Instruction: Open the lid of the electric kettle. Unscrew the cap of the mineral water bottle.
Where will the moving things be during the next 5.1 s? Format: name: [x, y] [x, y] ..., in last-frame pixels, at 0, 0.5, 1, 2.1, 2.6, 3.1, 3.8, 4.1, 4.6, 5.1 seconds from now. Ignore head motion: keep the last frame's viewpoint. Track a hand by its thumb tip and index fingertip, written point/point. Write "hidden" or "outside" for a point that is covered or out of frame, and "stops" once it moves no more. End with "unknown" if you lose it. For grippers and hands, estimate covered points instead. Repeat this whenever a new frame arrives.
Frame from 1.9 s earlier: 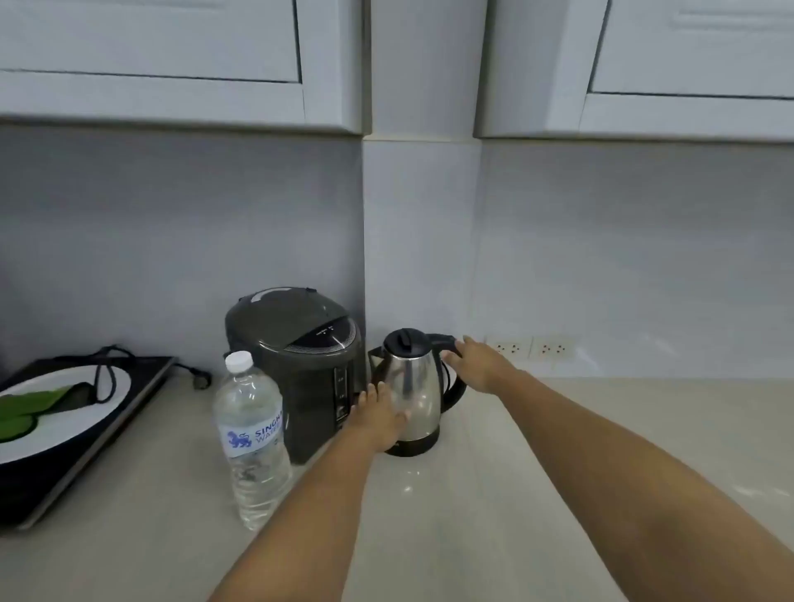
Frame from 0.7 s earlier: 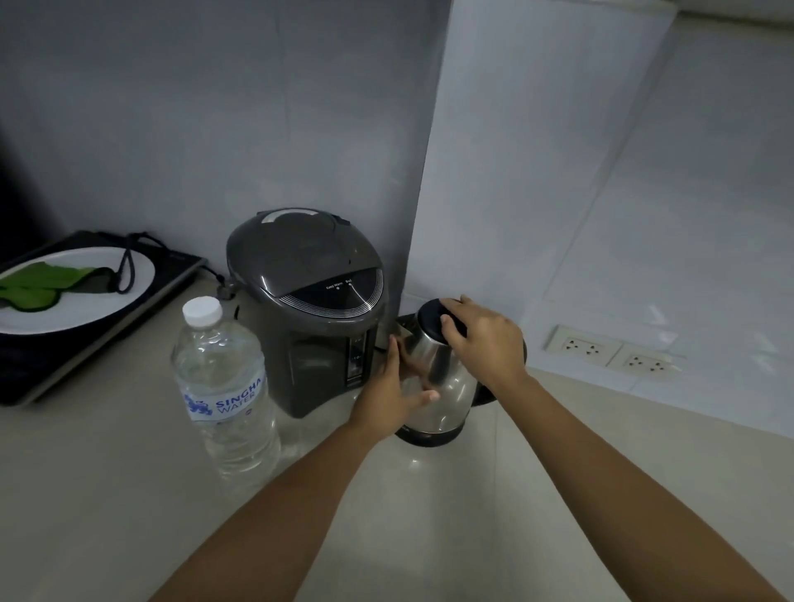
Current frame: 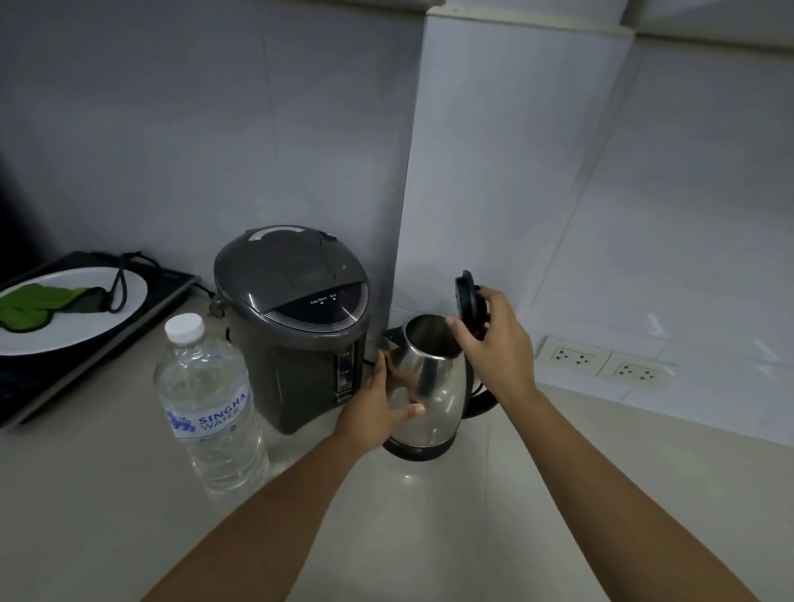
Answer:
stainless steel electric kettle with black lid: [428, 386] [426, 387] [426, 387] [432, 377] [426, 425] [395, 498] [399, 522] stops
left hand: [425, 407]/[381, 347] [425, 406]/[378, 347] [424, 407]/[378, 348] [431, 400]/[400, 344] [419, 457]/[378, 376] [388, 547]/[354, 443] [371, 564]/[341, 475] [317, 566]/[296, 491] [221, 503]/[181, 440] [230, 466]/[199, 388]
right hand: [448, 316]/[475, 290] [469, 321]/[496, 279] [470, 352]/[528, 322] [474, 370]/[512, 332] [472, 427]/[523, 378] [432, 514]/[486, 455] [440, 546]/[523, 500] [447, 562]/[525, 500] [318, 547]/[377, 477] [244, 378]/[277, 339]

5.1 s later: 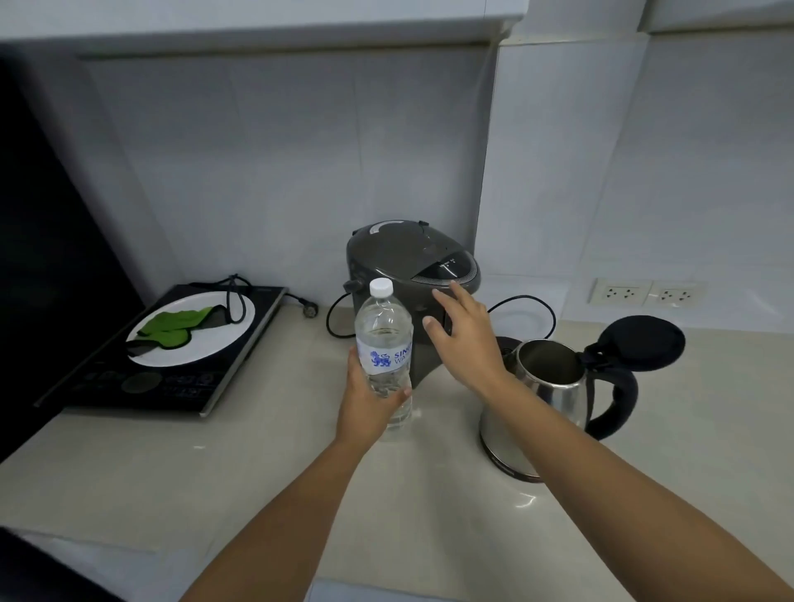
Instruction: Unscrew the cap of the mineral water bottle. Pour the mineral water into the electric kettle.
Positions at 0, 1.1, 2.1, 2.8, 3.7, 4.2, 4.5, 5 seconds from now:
clear plastic water bottle with blue label: [386, 357] [398, 395] [400, 397] [398, 395] [398, 397] [399, 395] [399, 393] [422, 389]
small white bottle cap: [381, 287] [397, 315] [396, 323] [404, 312] [436, 509] stops
left hand: [412, 392]/[369, 345] [420, 425]/[390, 389] [418, 428]/[392, 396] [415, 428]/[392, 396] [418, 430]/[389, 395] [403, 406]/[365, 352] [412, 386]/[376, 340] [437, 381]/[404, 330]
right hand: [427, 316]/[436, 290] [381, 318]/[389, 317] [401, 320]/[374, 314] [403, 319]/[395, 305] [446, 522]/[427, 506] [382, 465]/[424, 418] [365, 432]/[405, 394] [383, 422]/[425, 391]

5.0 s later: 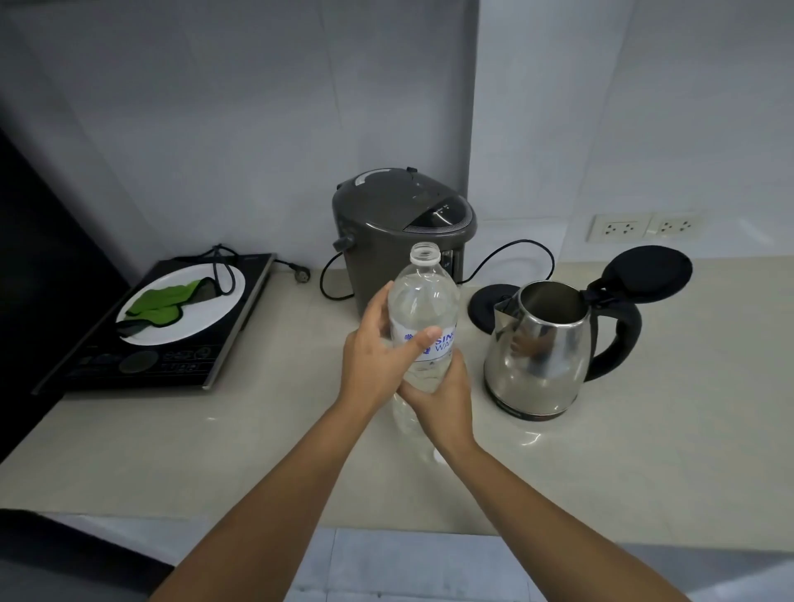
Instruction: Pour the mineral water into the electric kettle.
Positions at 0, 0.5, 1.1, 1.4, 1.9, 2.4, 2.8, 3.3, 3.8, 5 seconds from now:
clear plastic water bottle with blue label: [423, 341] [546, 356] [646, 403] [656, 405] [687, 397] [706, 399] [709, 398] [711, 395] [714, 393] [721, 391]
left hand: [439, 330]/[400, 282] [578, 337]/[523, 279] [552, 354]/[509, 326] [563, 364]/[484, 318] [568, 366]/[512, 316] [576, 368]/[523, 326] stops
right hand: [387, 377]/[427, 343] [504, 395]/[544, 354] [634, 438]/[659, 405] [651, 439]/[672, 413] [687, 429]/[713, 399] [706, 429]/[717, 371] [708, 425]/[721, 368] [713, 424]/[728, 371] [714, 421]/[727, 368] [722, 418]/[728, 360]

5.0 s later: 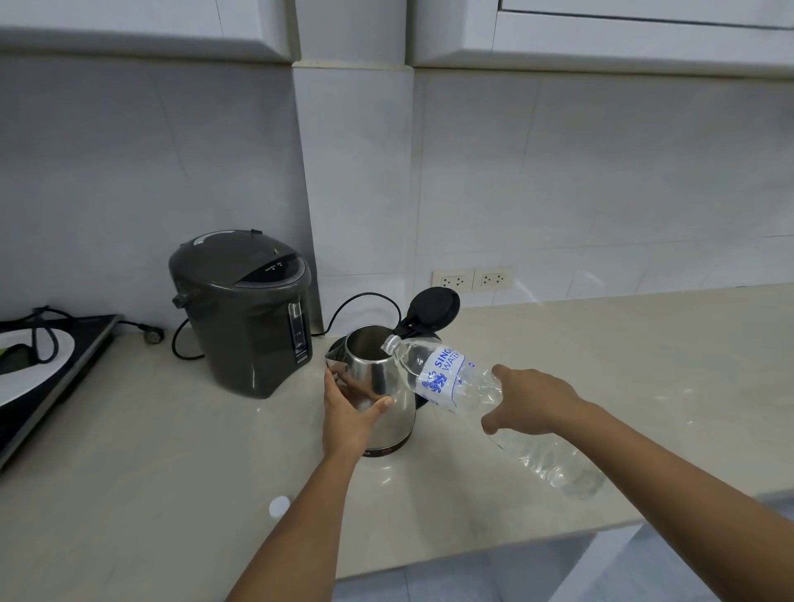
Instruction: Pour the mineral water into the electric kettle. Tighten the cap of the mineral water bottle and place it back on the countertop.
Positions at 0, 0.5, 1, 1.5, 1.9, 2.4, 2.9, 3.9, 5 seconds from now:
clear plastic water bottle with blue label: [485, 403] [486, 403] [486, 401] [485, 404] [472, 420] [403, 434] [279, 398] [220, 376] [212, 374]
small white bottle cap: [279, 506] [279, 506] [279, 506] [279, 506] [278, 508] [275, 509] [164, 405] [146, 295] [184, 294]
left hand: [395, 402]/[348, 367] [394, 401]/[344, 365] [394, 403]/[341, 367] [391, 405]/[343, 369] [341, 475]/[320, 435] [282, 510]/[278, 495] [180, 414]/[178, 391] [162, 305]/[160, 282] [186, 299]/[195, 284]
right hand: [482, 425]/[492, 379] [482, 423]/[492, 379] [483, 422]/[493, 380] [479, 424]/[492, 381] [467, 446]/[487, 410] [394, 473]/[416, 435] [258, 440]/[290, 398] [197, 420]/[233, 374] [202, 401]/[223, 353]

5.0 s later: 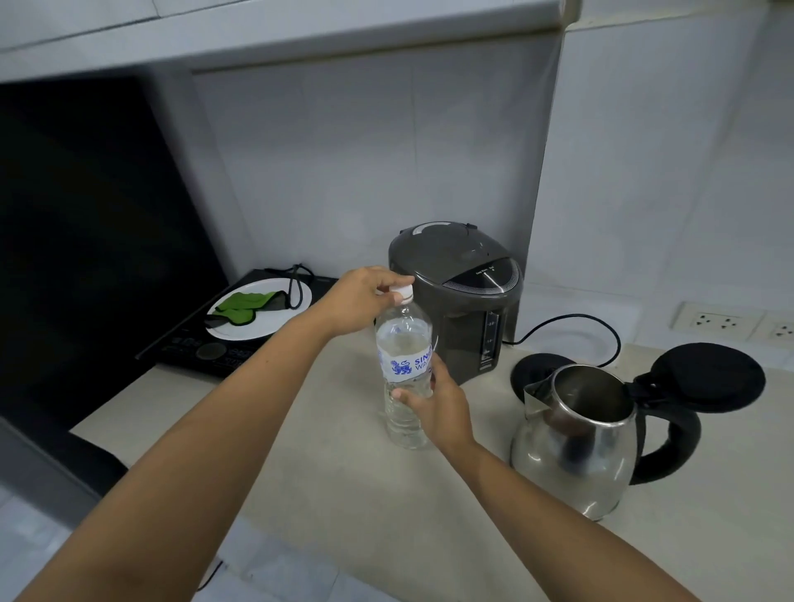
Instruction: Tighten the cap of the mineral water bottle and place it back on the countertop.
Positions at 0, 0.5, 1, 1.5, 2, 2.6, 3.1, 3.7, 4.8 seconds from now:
left hand: [402, 295]/[410, 280] [401, 299]/[409, 282] [407, 299]/[404, 282] [398, 296]/[405, 276] [395, 296]/[402, 286] [398, 292]/[401, 285] [402, 296]/[400, 288] [385, 336]/[381, 296] [542, 475]/[500, 402]
right hand: [393, 393]/[419, 349] [395, 392]/[421, 351] [393, 393]/[420, 352] [393, 393]/[420, 351] [395, 394]/[418, 352] [397, 395]/[419, 353] [396, 394]/[419, 352] [405, 402]/[432, 366] [695, 436]/[756, 416]

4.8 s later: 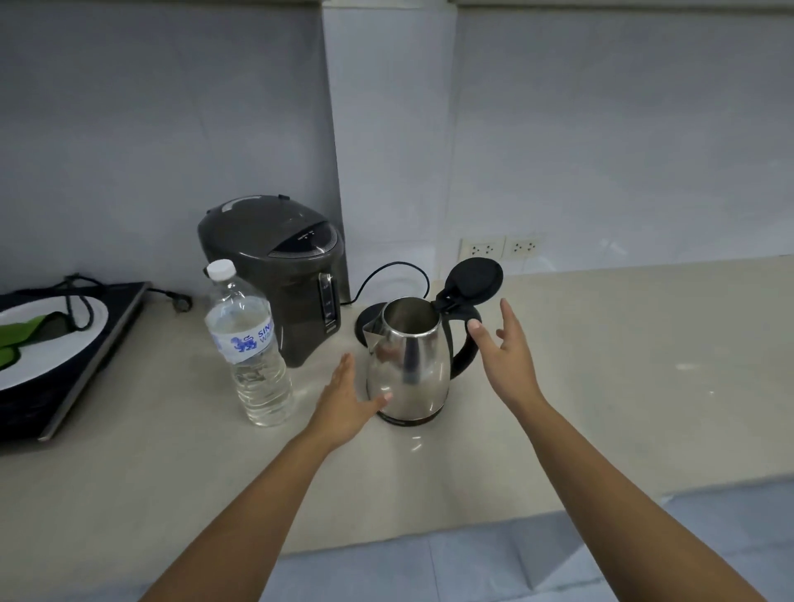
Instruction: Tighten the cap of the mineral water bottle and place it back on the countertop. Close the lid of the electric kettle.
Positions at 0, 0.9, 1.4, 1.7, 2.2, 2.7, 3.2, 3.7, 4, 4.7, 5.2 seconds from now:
stainless steel electric kettle with black lid: [409, 361] [414, 358] [425, 358] [410, 363] [411, 363] [409, 361] [410, 361] [408, 329] [402, 293] [391, 293] [389, 294]
left hand: [391, 392]/[347, 349] [417, 375]/[393, 351] [430, 374]/[407, 355] [413, 375]/[388, 351] [419, 374]/[389, 348] [417, 375]/[387, 348] [417, 374]/[390, 346] [411, 340]/[387, 318] [404, 298]/[380, 276] [395, 290]/[364, 271] [395, 289]/[363, 273]
right hand: [474, 320]/[503, 297] [458, 280]/[455, 260] [443, 280]/[431, 279] [407, 311]/[396, 299] [412, 313]/[399, 307] [419, 312]/[416, 291] [457, 325]/[473, 300] [447, 295]/[471, 271] [436, 256]/[461, 238] [417, 252]/[437, 239] [419, 253]/[430, 244]

